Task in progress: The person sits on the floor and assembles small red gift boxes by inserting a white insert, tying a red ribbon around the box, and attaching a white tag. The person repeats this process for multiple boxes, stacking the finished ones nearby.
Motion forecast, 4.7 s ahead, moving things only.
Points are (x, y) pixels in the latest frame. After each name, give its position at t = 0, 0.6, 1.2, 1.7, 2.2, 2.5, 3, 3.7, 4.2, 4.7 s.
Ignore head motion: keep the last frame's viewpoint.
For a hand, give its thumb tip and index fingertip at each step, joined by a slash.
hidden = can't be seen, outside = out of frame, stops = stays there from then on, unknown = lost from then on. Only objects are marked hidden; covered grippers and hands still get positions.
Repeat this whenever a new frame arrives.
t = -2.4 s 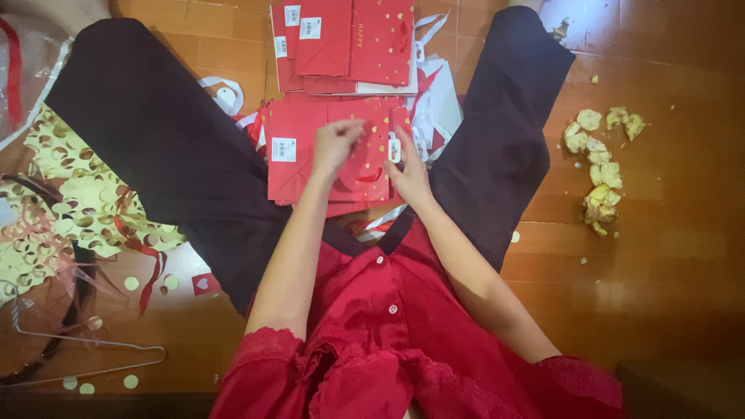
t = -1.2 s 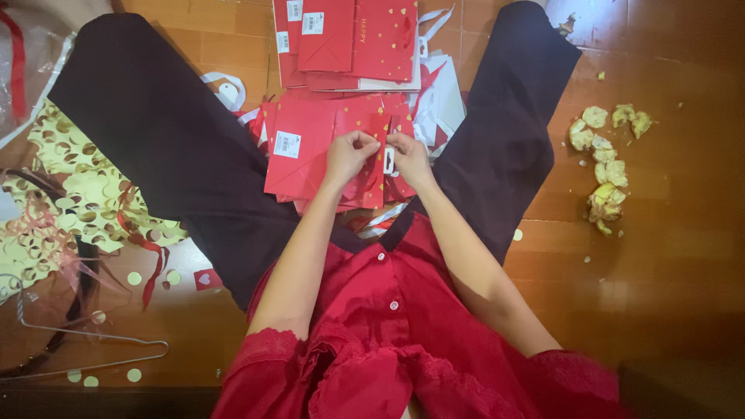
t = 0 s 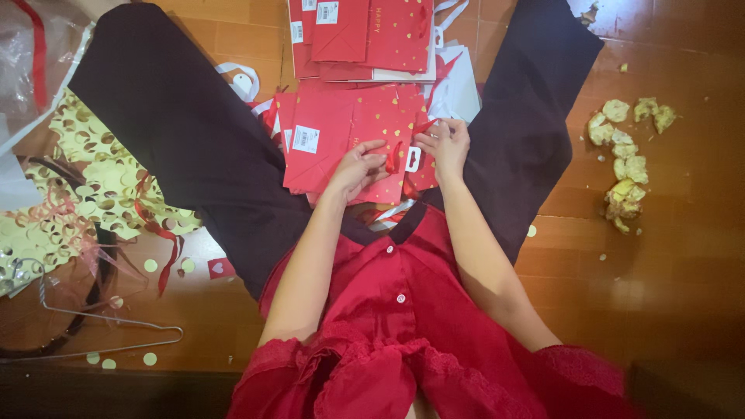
red gift bag with gold hearts: (349, 144) (349, 145) (352, 149) (352, 148) (354, 146) (347, 143) (332, 127) (374, 106) (332, 27) (351, 59)
red ribbon handle: (393, 156) (394, 161) (400, 154) (399, 155) (403, 153) hidden hidden hidden outside (393, 40)
left hand: (385, 154)/(386, 139) (405, 139)/(404, 148) (398, 134)/(407, 141) (398, 142)/(399, 140) (414, 164)/(399, 148) (393, 160)/(390, 146) (374, 145)/(370, 126) (368, 129)/(330, 77) (361, 130)/(345, 102) (359, 118)/(359, 89)
right hand: (442, 116)/(439, 114) (439, 115)/(435, 114) (452, 114)/(447, 111) (474, 106)/(468, 101) (470, 110)/(468, 107) (437, 133)/(435, 136) (395, 162)/(389, 143) (385, 176)/(383, 141) (420, 57)/(420, 42) (410, 100)/(417, 78)

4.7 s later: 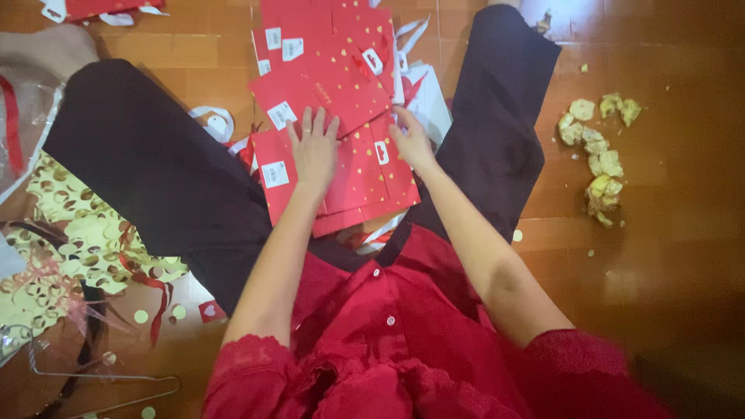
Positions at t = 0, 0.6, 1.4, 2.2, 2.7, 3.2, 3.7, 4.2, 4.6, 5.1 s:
red gift bag with gold hearts: (322, 87) (309, 59) stops
red ribbon handle: (361, 66) (349, 36) stops
red ribbon handle: hidden hidden (361, 150) (379, 153) (422, 150) (455, 193) (416, 213) hidden hidden hidden
left hand: (339, 141)/(336, 113) (378, 167)/(378, 143) (360, 159)/(365, 152) (373, 178)/(379, 177) (387, 181)/(364, 162) (395, 186)/(369, 164) (379, 180)/(367, 163) (380, 182)/(362, 161) stops
right hand: (386, 119)/(390, 96) (387, 104)/(390, 91) (379, 177)/(368, 166) (377, 169)/(370, 164) (457, 141)/(444, 126) (509, 228)/(488, 221) (405, 147)/(403, 145) (388, 164)/(390, 159) (387, 157)/(384, 154) (388, 155)/(384, 153)

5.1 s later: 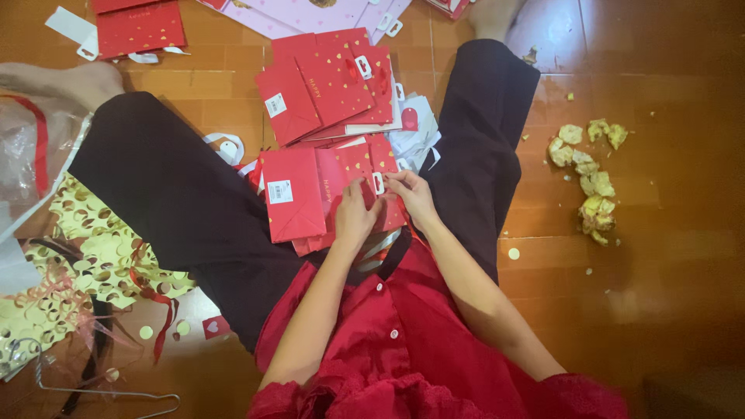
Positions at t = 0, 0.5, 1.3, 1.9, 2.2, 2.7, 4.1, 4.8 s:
red ribbon handle: hidden hidden hidden hidden (361, 192) (363, 189) (360, 174) (384, 183)
left hand: (380, 200)/(360, 181) (364, 200)/(359, 191) (361, 197)/(364, 195) (361, 200)/(360, 199) (347, 186)/(348, 187) (359, 195)/(353, 190) (340, 127)/(339, 134) (409, 159)/(396, 160)
right hand: (389, 178)/(385, 176) (387, 184)/(387, 180) (370, 200)/(373, 198) (370, 195)/(373, 197) (374, 197)/(380, 167) (377, 195)/(371, 188) (378, 198)/(372, 195) (384, 196)/(378, 189)

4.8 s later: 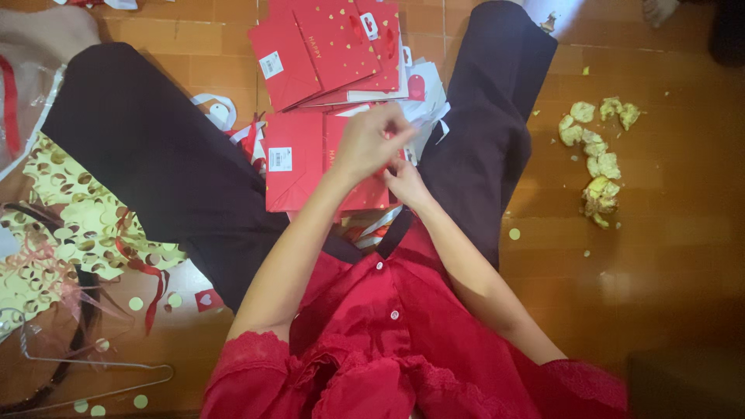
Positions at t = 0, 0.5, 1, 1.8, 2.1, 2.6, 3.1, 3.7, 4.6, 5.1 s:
red ribbon handle: (385, 157) (370, 160) (358, 177) (363, 190) (353, 195) (352, 167) (364, 175) (374, 162) stops
left hand: (413, 132)/(399, 132) (384, 109)/(369, 113) (368, 125)/(362, 130) (364, 147)/(363, 148) (366, 137)/(368, 145) (330, 141)/(355, 141) (361, 156)/(368, 157) (366, 146)/(369, 152) (364, 147)/(361, 145) (368, 148)/(364, 148)
right hand: (383, 170)/(377, 163) (369, 190)/(375, 177) (380, 171)/(398, 135) (380, 155)/(372, 137) (380, 152)/(377, 141) (387, 145)/(385, 141) (405, 131)/(407, 126) (407, 129)/(408, 127) (370, 179)/(382, 175) (380, 177)/(381, 173)

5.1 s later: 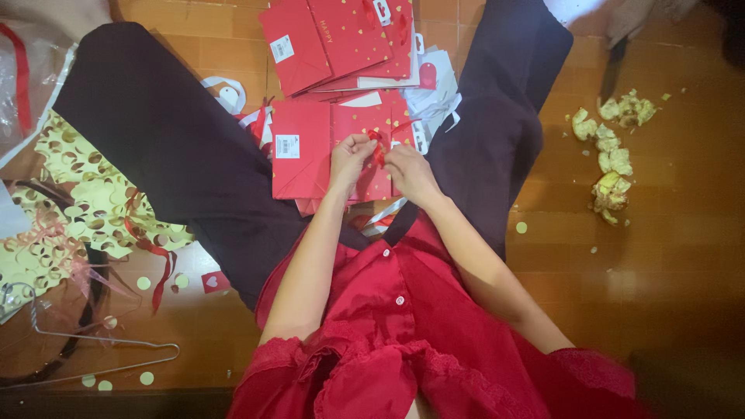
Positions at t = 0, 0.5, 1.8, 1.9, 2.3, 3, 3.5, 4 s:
red gift bag with gold hearts: (332, 149) (331, 150) (320, 149) (319, 148) (320, 149) (322, 149) (322, 149) (311, 164)
red ribbon handle: (377, 149) (376, 148) (354, 145) (354, 145) (357, 144) (363, 158) (372, 166) hidden
left hand: (376, 138)/(371, 138) (369, 135)/(368, 133) (367, 168)/(358, 171) (365, 169)/(353, 172) (365, 162)/(354, 163) (352, 145)/(359, 153) (387, 187)/(361, 154) (363, 182)/(351, 149)
right hand: (387, 168)/(388, 163) (397, 167)/(395, 162) (377, 174)/(376, 170) (376, 176)/(377, 170) (375, 181)/(378, 176) (409, 185)/(413, 189) (414, 158)/(411, 165) (382, 133)/(377, 133)

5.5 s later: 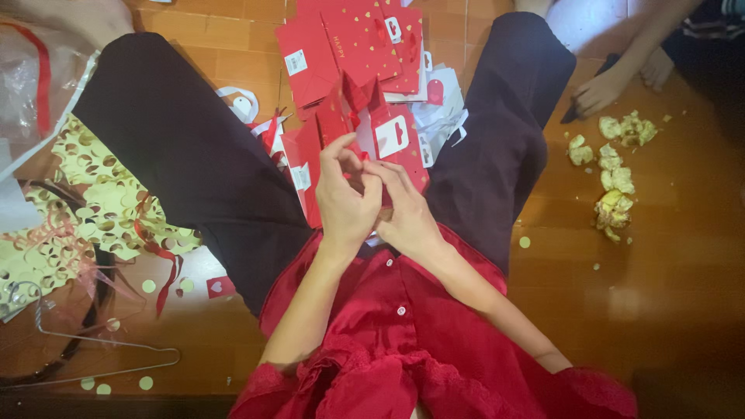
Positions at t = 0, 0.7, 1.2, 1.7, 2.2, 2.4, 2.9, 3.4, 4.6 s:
red gift bag with gold hearts: (361, 128) (339, 52) stops
red gift bag with gold hearts: (320, 177) (320, 177) (356, 162) (351, 160) (335, 145) (334, 148) (343, 148) stops
bunch of red and white ribbons: (269, 133) (269, 133) (269, 133) (269, 133) (269, 133) (269, 133) (242, 141) (237, 136) (443, 131)
left hand: (367, 168)/(349, 136) (376, 173)/(377, 149) (393, 188)/(409, 149) (378, 196)/(399, 153) (370, 170)/(364, 151) (390, 192)/(380, 168) (294, 186)/(262, 160) (287, 165)/(273, 149) (441, 139)/(438, 125)
right hand: (374, 211)/(370, 168) (431, 81)/(441, 51) (449, 118)/(445, 99) (437, 135)/(425, 104) (371, 138)/(353, 120) (320, 146)/(303, 136) (305, 180)/(271, 156) (302, 158)/(282, 143) (458, 129)/(459, 109)

